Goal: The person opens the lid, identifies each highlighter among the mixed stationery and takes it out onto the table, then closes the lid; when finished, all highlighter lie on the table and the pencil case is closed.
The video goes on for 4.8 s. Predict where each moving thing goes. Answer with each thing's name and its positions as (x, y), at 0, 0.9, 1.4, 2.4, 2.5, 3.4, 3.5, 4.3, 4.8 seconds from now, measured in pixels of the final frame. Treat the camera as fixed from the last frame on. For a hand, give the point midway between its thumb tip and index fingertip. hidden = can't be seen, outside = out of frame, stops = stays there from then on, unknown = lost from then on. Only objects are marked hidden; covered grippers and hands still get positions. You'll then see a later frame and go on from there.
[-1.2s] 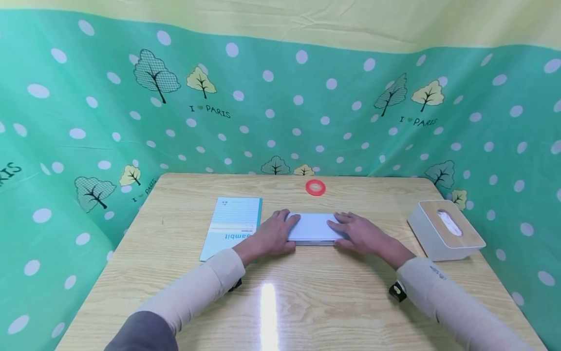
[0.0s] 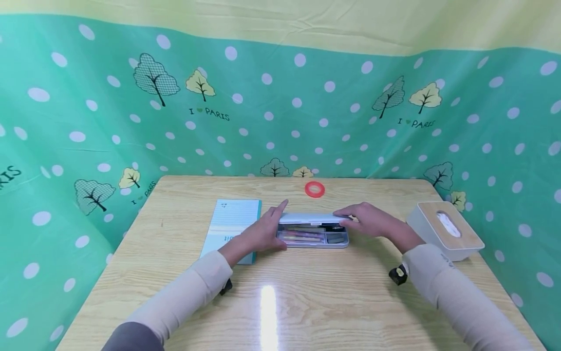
pale lavender hinged pencil case: (313, 231) (313, 226) (312, 222) stops
right hand: (335, 220) (344, 203) (345, 196) (342, 191) (342, 192) (342, 193) (341, 193) (317, 218) (316, 221)

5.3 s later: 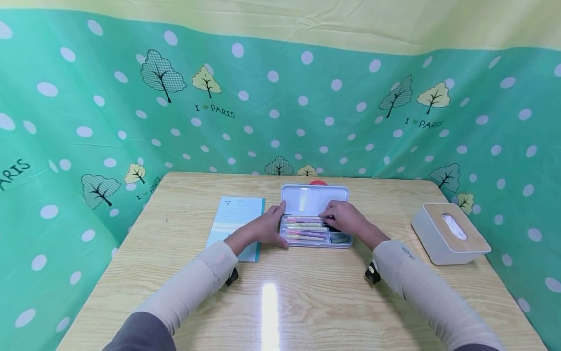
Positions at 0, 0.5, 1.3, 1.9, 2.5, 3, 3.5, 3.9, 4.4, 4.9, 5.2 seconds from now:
pale yellow highlighter: (307, 224) (308, 222) (329, 216) (354, 219) (367, 223) (371, 226) stops
right hand: (319, 221) (322, 218) (343, 218) (367, 221) (380, 225) (384, 226) (384, 226) (383, 226) (373, 216) (349, 213) (338, 213)

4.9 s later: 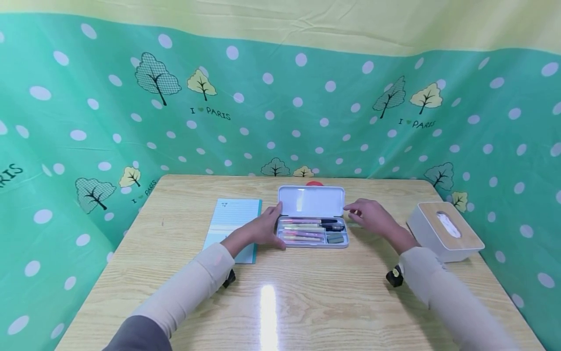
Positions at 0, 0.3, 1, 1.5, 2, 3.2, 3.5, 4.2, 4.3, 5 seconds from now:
pink and purple highlighter: (302, 221) (302, 221) (302, 221) (303, 221) (302, 222) (327, 215) (340, 216) (363, 223) (365, 224) (368, 230)
right hand: (345, 213) (334, 213) (312, 221) (309, 224) (309, 223) (337, 218) (350, 218) (376, 226) (378, 227) (381, 232)

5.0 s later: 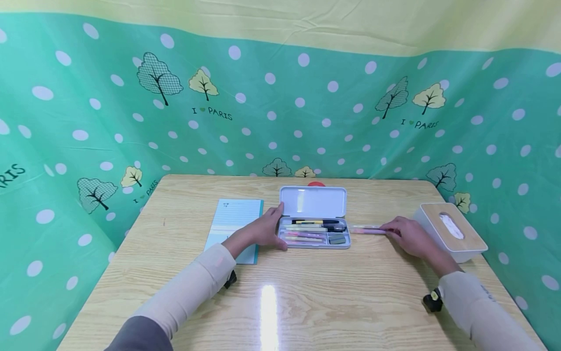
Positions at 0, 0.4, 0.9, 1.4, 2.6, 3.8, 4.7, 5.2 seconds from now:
pale yellow highlighter: (304, 226) (304, 226) (304, 226) (304, 226) (304, 226) (305, 226) (308, 224) (317, 222)
right hand: (383, 232) (383, 233) (384, 232) (378, 226) (326, 220) (310, 227) (317, 226) (330, 223)

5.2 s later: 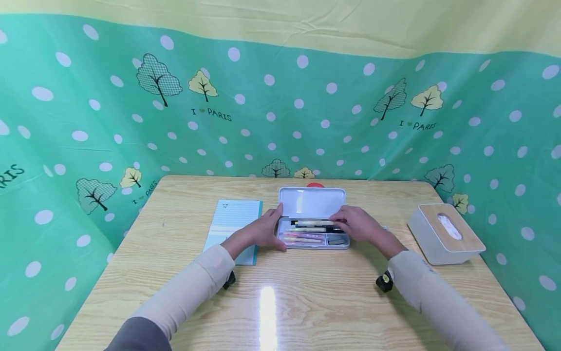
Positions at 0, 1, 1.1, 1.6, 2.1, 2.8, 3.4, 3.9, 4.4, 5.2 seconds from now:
pale yellow highlighter: (316, 222) (348, 223) (352, 223) (364, 228) (369, 233) (370, 235) (371, 233) (375, 235) stops
right hand: (329, 224) (362, 224) (365, 225) (379, 230) (383, 235) (384, 235) (384, 235) (383, 233) (370, 226) (336, 223)

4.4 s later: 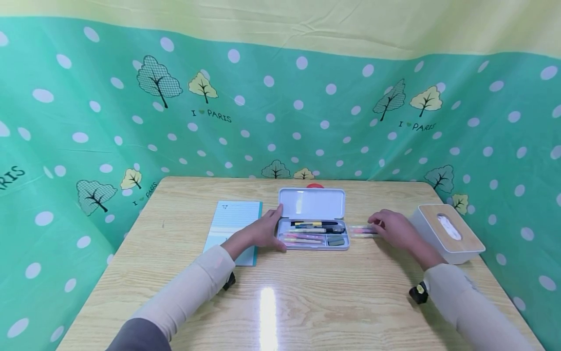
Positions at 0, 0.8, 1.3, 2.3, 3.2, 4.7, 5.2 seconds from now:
pale green highlighter: (306, 230) (306, 230) (306, 230) (305, 230) (312, 229) (362, 230) (370, 235)
right hand: (369, 226) (336, 223) (320, 226) (316, 233) (323, 230) (376, 231) (384, 238)

